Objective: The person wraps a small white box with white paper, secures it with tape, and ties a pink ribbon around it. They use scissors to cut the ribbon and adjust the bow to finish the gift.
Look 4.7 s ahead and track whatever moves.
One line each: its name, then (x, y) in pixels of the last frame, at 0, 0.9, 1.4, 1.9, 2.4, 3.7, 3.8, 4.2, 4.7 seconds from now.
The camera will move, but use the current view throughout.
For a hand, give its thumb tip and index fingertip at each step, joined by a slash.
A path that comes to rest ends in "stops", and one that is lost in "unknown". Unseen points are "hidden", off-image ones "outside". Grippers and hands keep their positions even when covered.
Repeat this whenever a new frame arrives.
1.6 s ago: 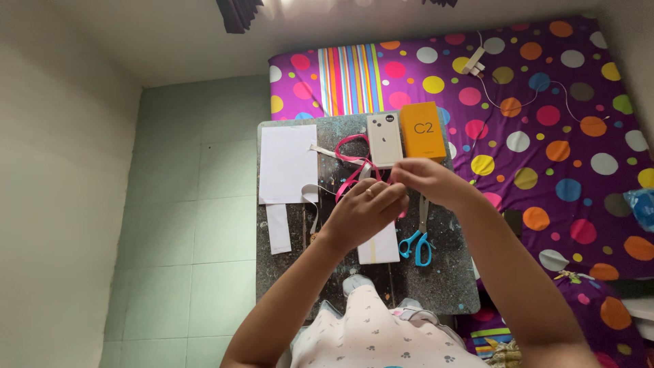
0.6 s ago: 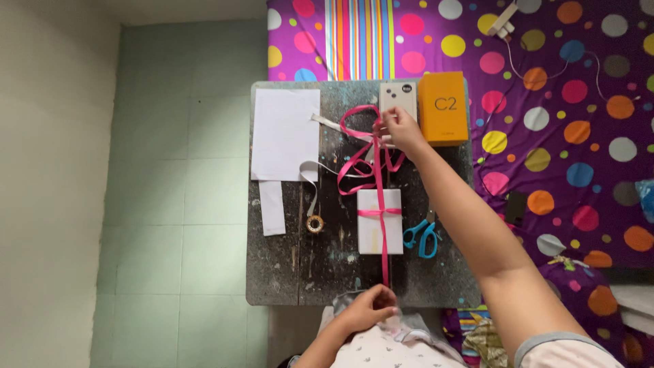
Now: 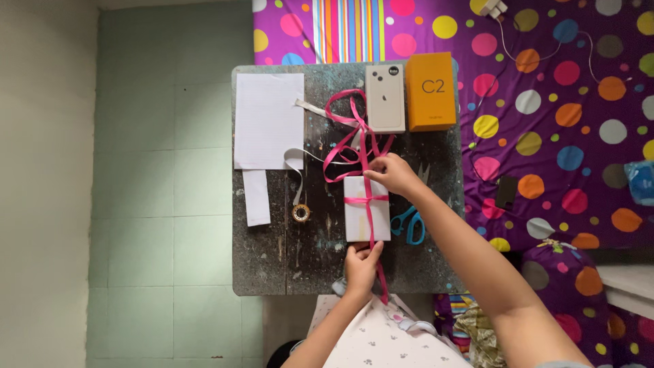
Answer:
left hand: (380, 243)/(370, 245) (377, 251)/(376, 258) (355, 233)/(327, 222) (363, 224)/(335, 199) (362, 232)/(337, 211) (397, 244)/(399, 252) (398, 244)/(401, 257) (390, 241)/(394, 247) (374, 262)/(371, 267)
right hand: (367, 176)/(372, 170) (356, 171)/(361, 170) (385, 179)/(388, 171) (380, 209)/(384, 197) (373, 221)/(385, 204) (365, 176)/(370, 175) (363, 176)/(368, 175) (358, 176)/(362, 175) (359, 168)/(361, 166)

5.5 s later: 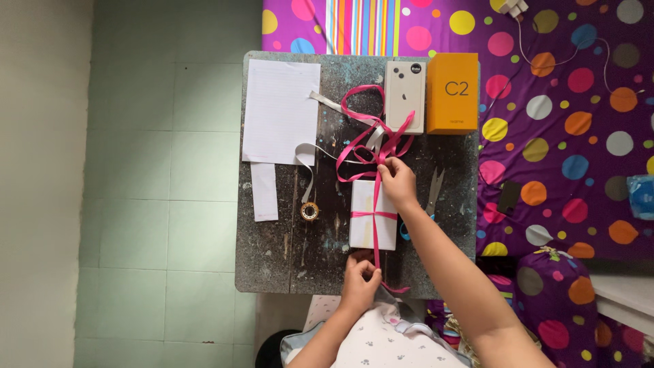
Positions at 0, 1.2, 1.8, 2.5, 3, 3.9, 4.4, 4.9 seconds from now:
small box wrapped in white paper: (373, 215) (382, 230) (387, 230) (381, 225) (379, 219) (371, 211) stops
pink ribbon: (375, 214) (380, 234) (389, 236) (379, 228) (375, 222) (367, 211) stops
left hand: (379, 271)/(373, 277) (363, 271)/(368, 264) (369, 252)/(371, 245) (361, 245)/(355, 241) (360, 237)/(352, 235) (352, 209)/(347, 192) (359, 213)/(358, 205) (365, 215)/(363, 209)
right hand: (379, 165)/(381, 165) (392, 179)/(388, 184) (395, 188)/(390, 189) (403, 181)/(396, 186) (413, 179)/(404, 183) (398, 192)/(396, 193) (378, 206)/(381, 205) (384, 206)/(388, 208)

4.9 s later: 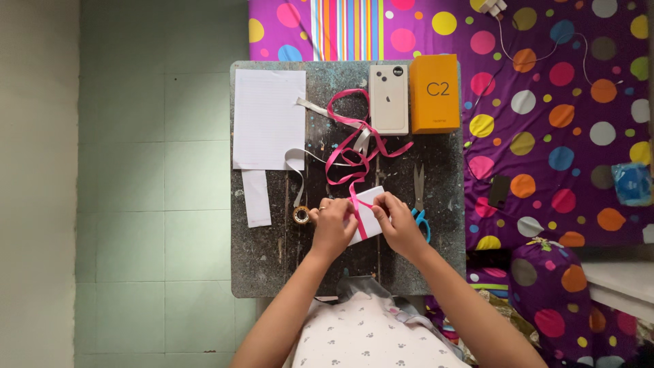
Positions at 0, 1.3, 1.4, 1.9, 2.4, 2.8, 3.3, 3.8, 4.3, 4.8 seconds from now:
left hand: (355, 216)/(352, 211) (340, 225)/(345, 222) (339, 227)/(342, 225) (351, 219)/(351, 217) (346, 218)/(351, 216) (346, 219)/(354, 213) (345, 223)/(355, 213) (345, 221)/(352, 210) (352, 225)/(357, 211) (350, 232)/(355, 215)
right hand: (372, 207)/(376, 208) (380, 220)/(383, 220) (380, 222)/(384, 222) (368, 219)/(374, 221) (367, 217)/(374, 219) (367, 214)/(376, 220) (361, 218)/(375, 218) (362, 222)/(381, 203) (361, 222)/(381, 202) (366, 225)/(382, 203)

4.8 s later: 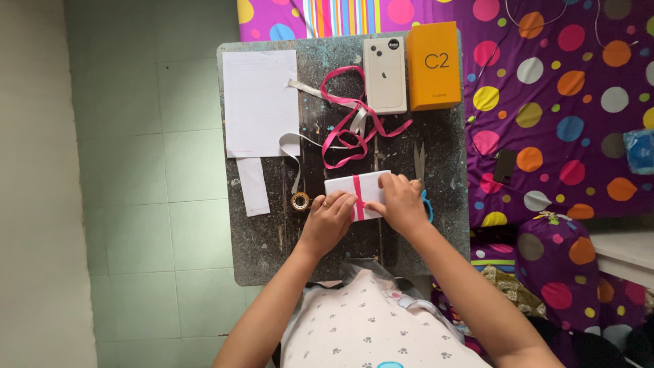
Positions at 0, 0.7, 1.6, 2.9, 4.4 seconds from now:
left hand: (350, 215)/(354, 198) (334, 193)/(336, 189) (351, 179)/(344, 181) (347, 189)/(338, 188) (357, 209)/(362, 189)
right hand: (366, 207)/(382, 185) (366, 198)/(355, 171) (363, 190)/(370, 177) (371, 184)/(377, 179) (377, 177)/(379, 170)

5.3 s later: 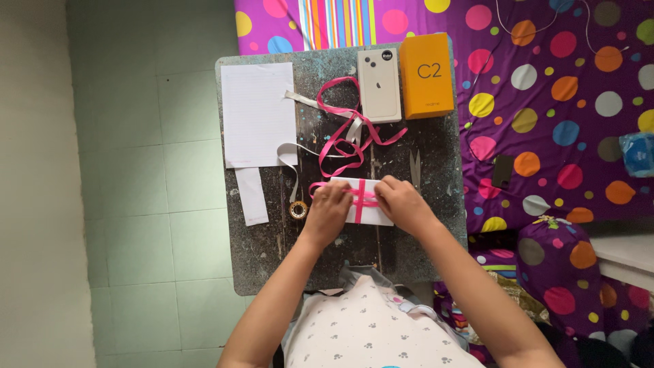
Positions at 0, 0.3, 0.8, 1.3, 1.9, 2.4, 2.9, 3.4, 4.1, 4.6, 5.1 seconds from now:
left hand: (349, 203)/(350, 197) (335, 203)/(332, 199) (336, 204)/(333, 202) (338, 205)/(335, 202) (326, 212)/(323, 211) (326, 196)/(323, 196) (339, 214)/(329, 189) (348, 227)/(351, 222) (327, 193)/(327, 197) (333, 192)/(337, 192) (352, 192)/(355, 192)
right hand: (377, 197)/(378, 193) (395, 203)/(396, 197) (392, 214)/(392, 206) (394, 213)/(393, 206) (411, 209)/(411, 201) (412, 219)/(412, 210) (374, 215)/(378, 206) (372, 185)/(378, 180) (377, 198)/(381, 196) (377, 198)/(380, 196) (361, 202)/(366, 197)

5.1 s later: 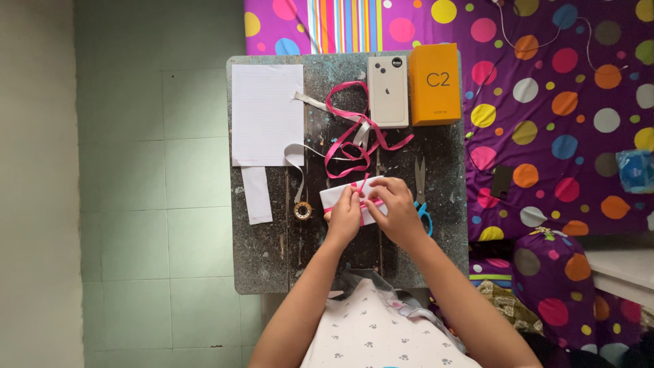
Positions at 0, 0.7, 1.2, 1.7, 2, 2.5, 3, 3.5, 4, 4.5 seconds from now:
left hand: (357, 194)/(359, 194) (355, 198)/(359, 201) (358, 206)/(362, 200) (360, 212)/(367, 202) (361, 212)/(362, 208) (362, 227)/(362, 222) (360, 227)/(356, 227) (328, 206)/(325, 210) (361, 203)/(352, 202) (348, 210)/(339, 201)
right hand: (367, 204)/(372, 199) (365, 200)/(367, 196) (376, 200)/(371, 195) (366, 196)/(359, 194) (362, 196)/(359, 198) (375, 174)/(376, 174) (377, 171)/(380, 169) (395, 175)/(399, 167) (372, 188)/(372, 183) (368, 192)/(367, 183)

